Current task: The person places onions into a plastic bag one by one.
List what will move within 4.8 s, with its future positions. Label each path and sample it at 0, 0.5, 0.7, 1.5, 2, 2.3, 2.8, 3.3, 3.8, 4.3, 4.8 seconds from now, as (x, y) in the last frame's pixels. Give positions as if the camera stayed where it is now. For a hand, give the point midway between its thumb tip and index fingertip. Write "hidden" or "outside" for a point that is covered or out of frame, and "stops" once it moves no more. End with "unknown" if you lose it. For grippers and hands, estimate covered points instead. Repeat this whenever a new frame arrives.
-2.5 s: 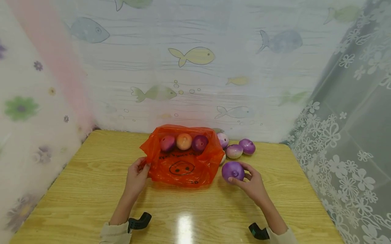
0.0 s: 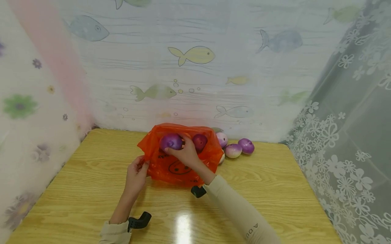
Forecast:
purple onion: (172, 143) (166, 136) (165, 134) (165, 134) (172, 158) stops
right hand: (169, 140) (162, 136) (161, 134) (160, 132) (161, 134) (164, 137) (182, 141) (228, 142) (249, 150) (254, 148) (249, 143)

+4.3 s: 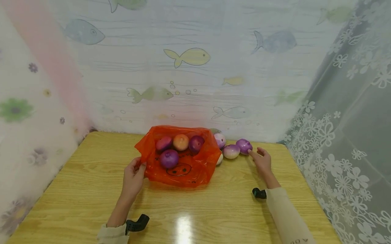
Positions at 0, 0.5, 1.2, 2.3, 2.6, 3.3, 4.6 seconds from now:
purple onion: (244, 146) (243, 146) (242, 147) (249, 147) (248, 150) (235, 162) (178, 162)
right hand: (252, 148) (247, 144) (243, 146) (248, 145) (247, 148) (235, 162) (178, 160)

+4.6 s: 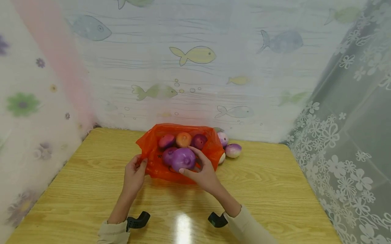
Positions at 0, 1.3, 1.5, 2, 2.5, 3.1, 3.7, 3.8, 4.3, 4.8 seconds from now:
purple onion: (183, 160) (167, 135) (167, 134) (167, 134) (165, 134) (157, 146) stops
right hand: (182, 158) (164, 133) (164, 134) (163, 133) (161, 132) (165, 135) (172, 139) (177, 138) (213, 131) (232, 138)

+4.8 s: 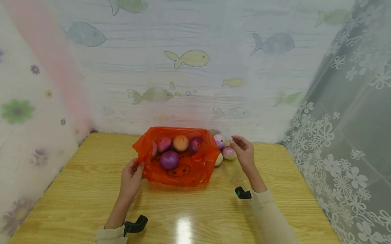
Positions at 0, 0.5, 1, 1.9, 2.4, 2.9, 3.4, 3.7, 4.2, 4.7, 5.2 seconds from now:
purple and white onion: (229, 152) (229, 152) (230, 152) (230, 154) (231, 153) (233, 152) (231, 154) (228, 156) (212, 161) (193, 161) (180, 154)
right hand: (229, 139) (234, 146) (232, 147) (229, 150) (231, 150) (234, 150) (232, 153) (228, 155) (212, 159) (192, 158) (179, 152)

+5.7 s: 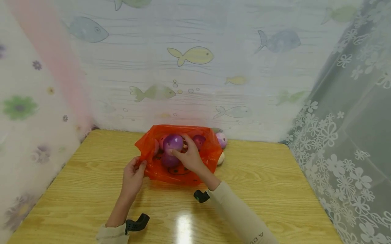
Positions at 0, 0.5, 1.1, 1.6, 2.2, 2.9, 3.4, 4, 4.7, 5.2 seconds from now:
purple and white onion: (173, 144) (167, 137) (166, 136) (166, 136) (165, 138) (165, 144) stops
right hand: (171, 142) (165, 136) (166, 134) (164, 134) (166, 135) (171, 140) (179, 145) (218, 141) (229, 153) (225, 157)

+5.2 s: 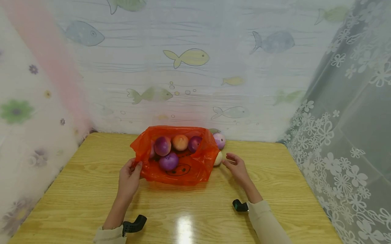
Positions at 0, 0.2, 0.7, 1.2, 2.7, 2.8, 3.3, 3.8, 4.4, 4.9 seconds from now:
cream white onion: (218, 159) (218, 159) (218, 158) (218, 158) (231, 159) (232, 159) (226, 161) (209, 165) (184, 160) (179, 147)
right hand: (223, 157) (221, 157) (219, 155) (215, 154) (232, 157) (233, 158) (227, 160) (210, 164) (185, 158) (180, 144)

